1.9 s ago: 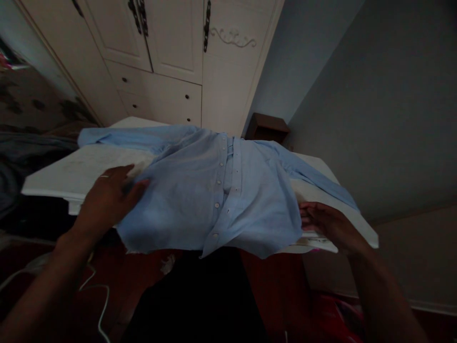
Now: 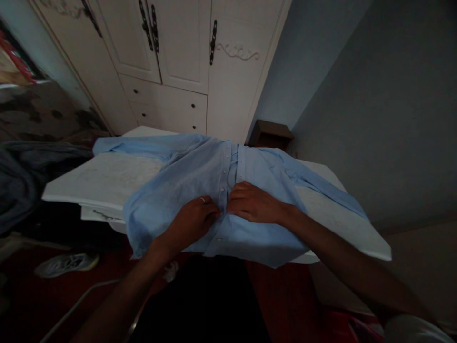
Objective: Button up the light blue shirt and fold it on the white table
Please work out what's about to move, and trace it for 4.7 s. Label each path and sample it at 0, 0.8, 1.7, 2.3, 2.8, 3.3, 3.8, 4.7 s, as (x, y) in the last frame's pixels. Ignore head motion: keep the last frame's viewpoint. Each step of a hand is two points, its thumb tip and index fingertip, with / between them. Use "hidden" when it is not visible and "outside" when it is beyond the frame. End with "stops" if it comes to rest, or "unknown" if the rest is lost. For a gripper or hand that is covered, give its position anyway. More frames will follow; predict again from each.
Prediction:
left hand: (218, 213)/(221, 218) (221, 212)/(224, 213) (219, 212)/(224, 212) (228, 223)/(225, 213) (223, 218)/(224, 215) (221, 214)/(225, 211) (220, 216)/(223, 214) (218, 213)/(219, 214)

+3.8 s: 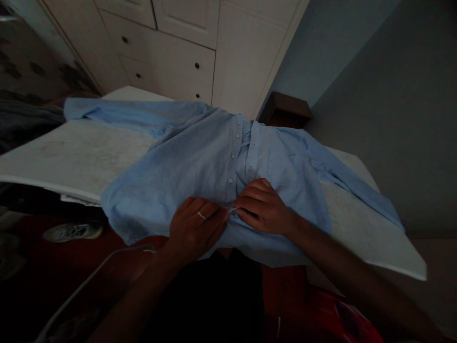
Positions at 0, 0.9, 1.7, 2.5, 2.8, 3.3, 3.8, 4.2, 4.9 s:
left hand: (225, 217)/(229, 215) (222, 214)/(223, 214) (223, 214)/(224, 214) (225, 216)/(225, 213) (224, 208)/(224, 213) (226, 208)/(226, 215) (226, 209)/(223, 216) (222, 213)/(225, 210) (181, 202)/(183, 184)
right hand: (235, 210)/(234, 209) (230, 216)/(227, 215) (231, 216)/(230, 217) (231, 219)/(230, 219) (232, 219)/(231, 220) (226, 218)/(228, 222) (228, 221)/(229, 226) (228, 216)/(229, 223) (312, 213)/(325, 202)

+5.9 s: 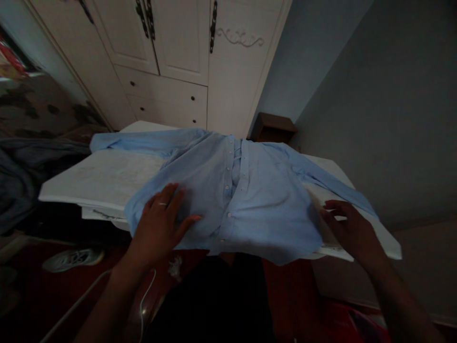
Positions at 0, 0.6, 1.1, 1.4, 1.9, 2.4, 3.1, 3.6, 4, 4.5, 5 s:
light blue button-up shirt: (229, 192) (227, 193) (226, 197) (228, 196) (228, 197) (227, 198) (228, 201) (231, 201) (236, 189) (236, 184) (230, 185)
left hand: (199, 219)/(188, 193) (221, 250)/(222, 252) (215, 271)/(215, 281) unknown
right hand: (320, 211)/(322, 207) (226, 204)/(222, 207) (219, 199)/(217, 199) (224, 206)/(221, 200) (225, 201)/(223, 199) (225, 216)/(224, 209) (231, 219)/(228, 210) (227, 221)/(225, 210) (231, 198)/(229, 200) (232, 189)/(234, 196) (240, 196)/(224, 189)

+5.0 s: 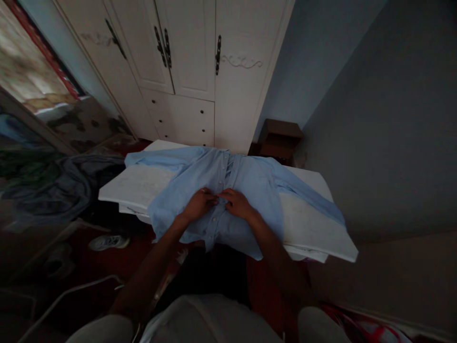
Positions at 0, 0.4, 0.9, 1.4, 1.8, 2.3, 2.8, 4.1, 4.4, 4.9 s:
right hand: (227, 203)/(215, 197) (231, 204)/(214, 200) (229, 202)/(217, 202) stops

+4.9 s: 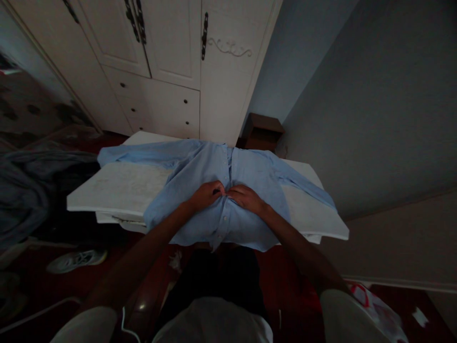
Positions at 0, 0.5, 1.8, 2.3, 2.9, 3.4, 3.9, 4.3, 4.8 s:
left hand: (223, 193)/(224, 195) (226, 195)/(225, 193) (229, 201)/(228, 193) (226, 200)/(226, 190) (225, 201)/(225, 187) (228, 200)/(228, 196) (227, 200)/(228, 199) (227, 199)/(229, 199) (231, 200)/(230, 201)

